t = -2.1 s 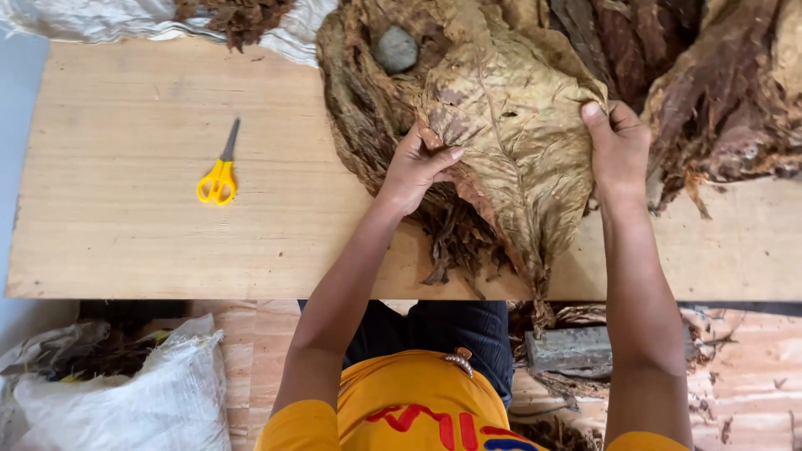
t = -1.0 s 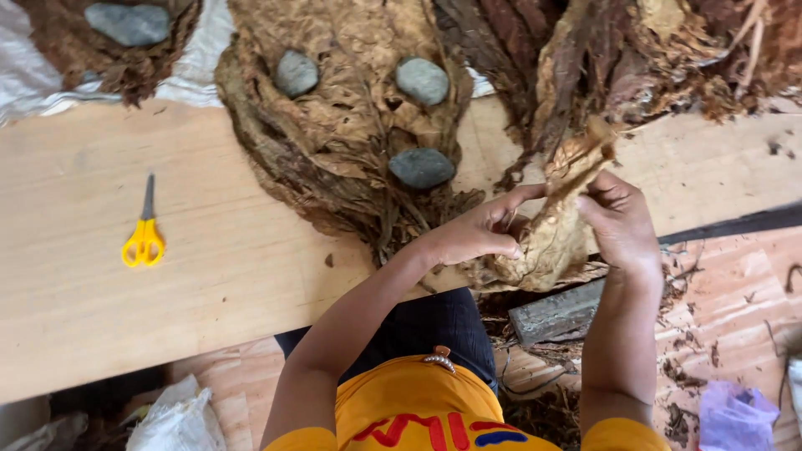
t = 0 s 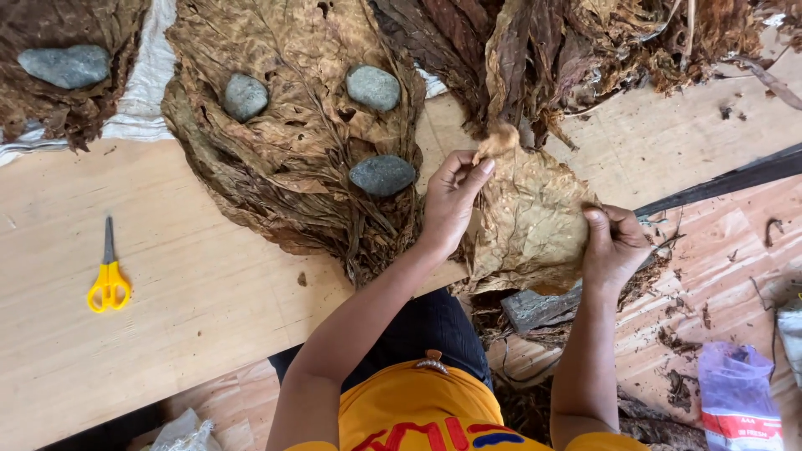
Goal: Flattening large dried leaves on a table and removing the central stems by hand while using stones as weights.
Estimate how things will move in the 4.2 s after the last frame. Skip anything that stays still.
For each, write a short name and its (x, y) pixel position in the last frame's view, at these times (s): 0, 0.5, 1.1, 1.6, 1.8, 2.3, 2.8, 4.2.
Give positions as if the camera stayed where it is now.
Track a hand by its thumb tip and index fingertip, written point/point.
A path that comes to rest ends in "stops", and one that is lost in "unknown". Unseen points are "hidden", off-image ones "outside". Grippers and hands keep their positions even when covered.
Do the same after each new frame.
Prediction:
large tan dried leaf: (529, 219) (550, 248) (542, 261) (554, 277) (557, 276) (567, 282) (549, 266) (577, 271)
left hand: (492, 162)/(494, 163) (546, 224)/(547, 215) (541, 236)/(541, 233) (552, 262)/(548, 245) (552, 271)/(543, 255) (561, 281)/(539, 278) (538, 275)/(534, 265) (558, 270)/(556, 256)
right hand: (585, 200)/(591, 207) (565, 232)/(569, 232) (534, 255)/(559, 232) (581, 258)/(574, 254) (586, 260)/(589, 254) (610, 281)/(627, 249) (496, 313)/(528, 294) (536, 405)/(533, 399)

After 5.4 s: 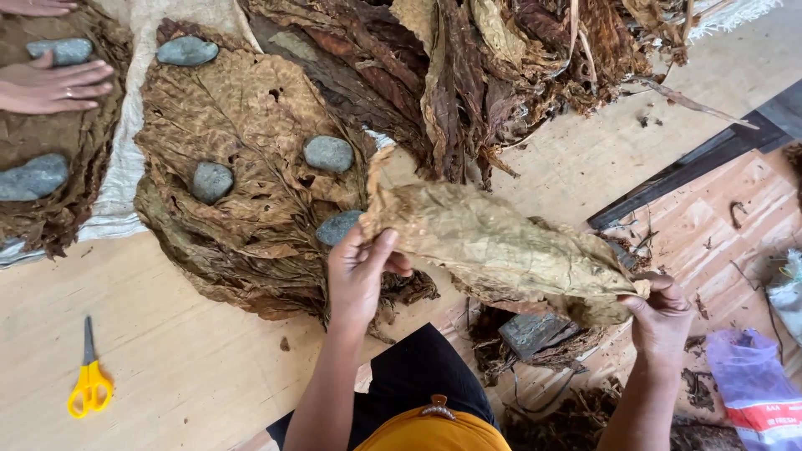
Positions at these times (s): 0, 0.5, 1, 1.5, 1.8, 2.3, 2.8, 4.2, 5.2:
large tan dried leaf: (495, 248) (379, 259) (287, 132) (268, 139) (272, 153) (272, 164) (284, 163) (258, 157) (285, 204)
left hand: (391, 239)/(395, 234) (216, 281)/(192, 266) (143, 163)/(106, 157) (315, 198)/(303, 207) (218, 204)/(220, 206) (274, 220)/(233, 200) (240, 236)/(241, 210) (232, 247)/(225, 211) (210, 231)/(192, 218)
right hand: (629, 304)/(645, 279) (606, 284)/(599, 266) (328, 98)/(336, 111) (313, 175)/(326, 133) (343, 156)/(337, 139) (350, 153)/(337, 145) (365, 142)/(357, 128) (343, 198)/(338, 163) (360, 153)/(352, 139)

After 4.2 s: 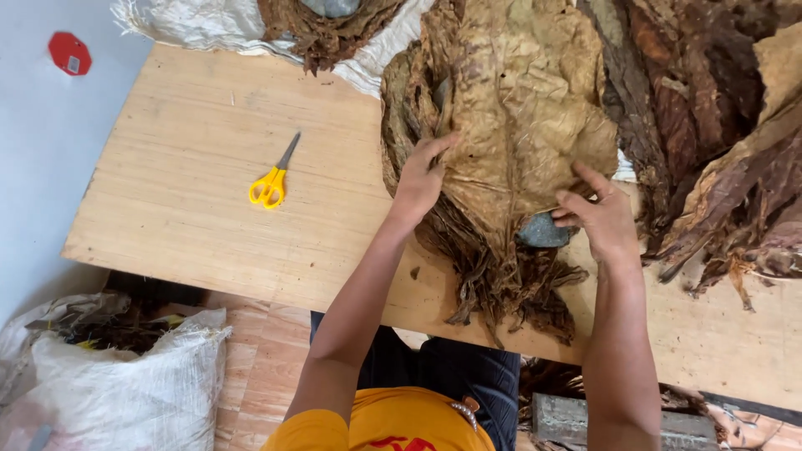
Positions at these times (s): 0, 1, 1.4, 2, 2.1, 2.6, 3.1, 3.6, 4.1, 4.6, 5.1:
large tan dried leaf: (524, 106) (525, 167) (524, 161) (508, 167) (507, 162) (501, 166) (502, 164) (500, 164) (497, 165) stops
left hand: (439, 165)/(458, 132) (455, 145)/(435, 120) (451, 139)/(447, 143) (395, 122)/(402, 129) (395, 122)/(402, 128) (394, 120)/(396, 125) (396, 122)/(399, 130) (391, 121)/(394, 130) (382, 120)/(386, 129) stops
right hand: (560, 196)/(579, 161) (633, 174)/(630, 154) (616, 145)/(620, 146) (608, 154)/(612, 168) (624, 153)/(621, 163) (626, 151)/(621, 159) (616, 153)/(609, 161) stops

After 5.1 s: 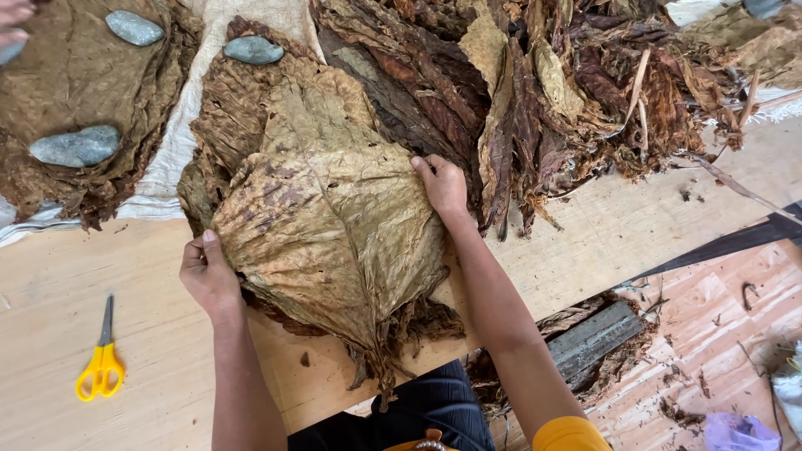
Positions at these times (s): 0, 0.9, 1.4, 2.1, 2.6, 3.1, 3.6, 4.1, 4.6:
large tan dried leaf: (332, 218) (376, 261) (365, 251) (358, 231) (341, 246) (282, 116) (299, 157) (286, 156) (297, 92)
left hand: (199, 234)/(208, 238) (303, 343)/(289, 285) (309, 202)/(309, 229) (276, 194)/(268, 175) (268, 266)/(289, 217) (172, 99)/(146, 64) (307, 237)/(314, 220) (295, 211)/(303, 188) (202, 115)/(222, 90)
right hand: (417, 160)/(419, 167) (452, 198)/(464, 201) (360, 176)/(386, 167) (411, 142)/(405, 133) (438, 207)/(401, 178) (369, 63)/(360, 12) (381, 165)/(397, 144) (365, 167)/(362, 140) (331, 62)/outside

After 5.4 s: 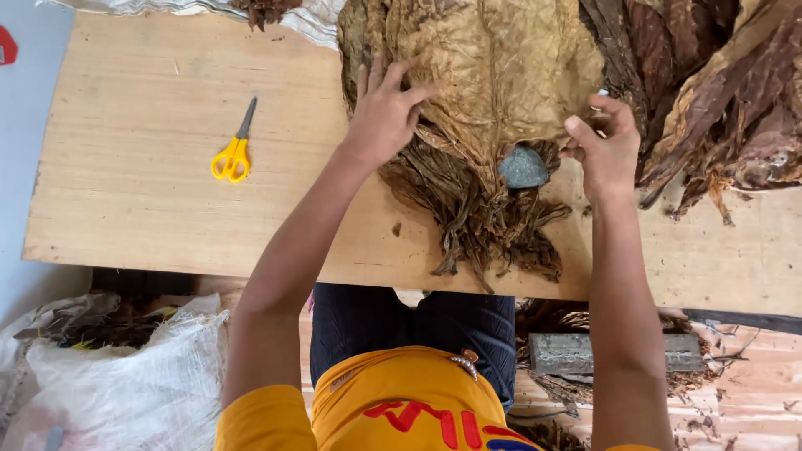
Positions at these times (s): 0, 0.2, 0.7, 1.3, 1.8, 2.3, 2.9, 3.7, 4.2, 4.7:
large tan dried leaf: (495, 69) (494, 68) (489, 55) (495, 75) (497, 48) (485, 14) (490, 69) (493, 45) (491, 66) (491, 66)
dark blue-grey stone: (523, 168) (522, 168) (552, 157) (582, 141) (508, 153) (506, 151) (506, 162) stops
left hand: (422, 113)/(444, 89) (467, 174)/(509, 140) (477, 152)/(504, 128) (492, 202)/(514, 189) (492, 205)/(501, 196) (490, 184)/(510, 168) outside outside outside outside
right hand: (571, 122)/(591, 110) (532, 185)/(554, 150) (533, 195)/(553, 147) (573, 151)/(577, 150) (499, 184)/(523, 130) (513, 135)/(517, 95) outside outside outside outside

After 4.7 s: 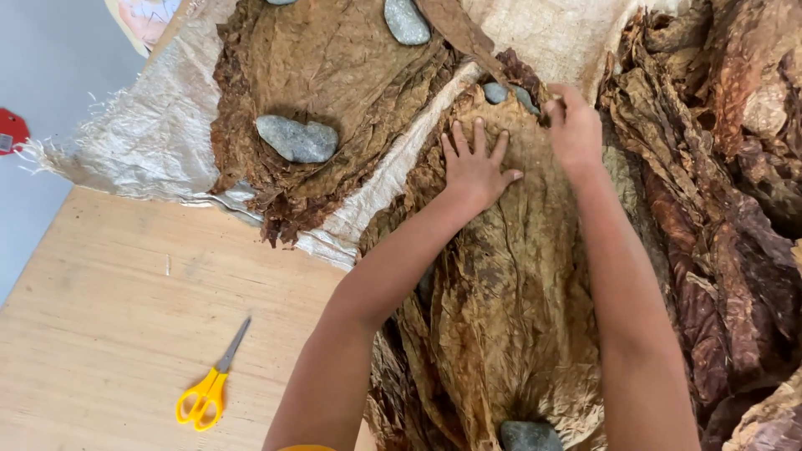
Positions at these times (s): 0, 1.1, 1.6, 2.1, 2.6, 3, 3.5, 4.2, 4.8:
large tan dried leaf: (520, 269) (531, 275) (529, 270) (540, 271) (546, 281) (526, 267) (524, 252) (547, 269) (535, 282)
elongated grey stone: (511, 96) (494, 129) (506, 125) stops
pale grey-green oval stone: hidden hidden hidden hidden hidden hidden (594, 342) (644, 333) (657, 337)
left hand: (522, 173)/(502, 136) (525, 170)/(503, 133) (499, 183)/(510, 156) (567, 310)/(543, 255) (539, 293)/(533, 255) (529, 301)/(529, 262) (539, 296)/(535, 259) (594, 354)/(577, 303) outside/(635, 385)
right hand: (545, 109)/(542, 94) (498, 148)/(502, 119) (587, 165)/(588, 150) (590, 326)/(606, 316) (611, 364)/(620, 328) (580, 348)/(578, 328) (563, 364)/(586, 310) (642, 353)/(656, 318) (643, 348)/(681, 327)

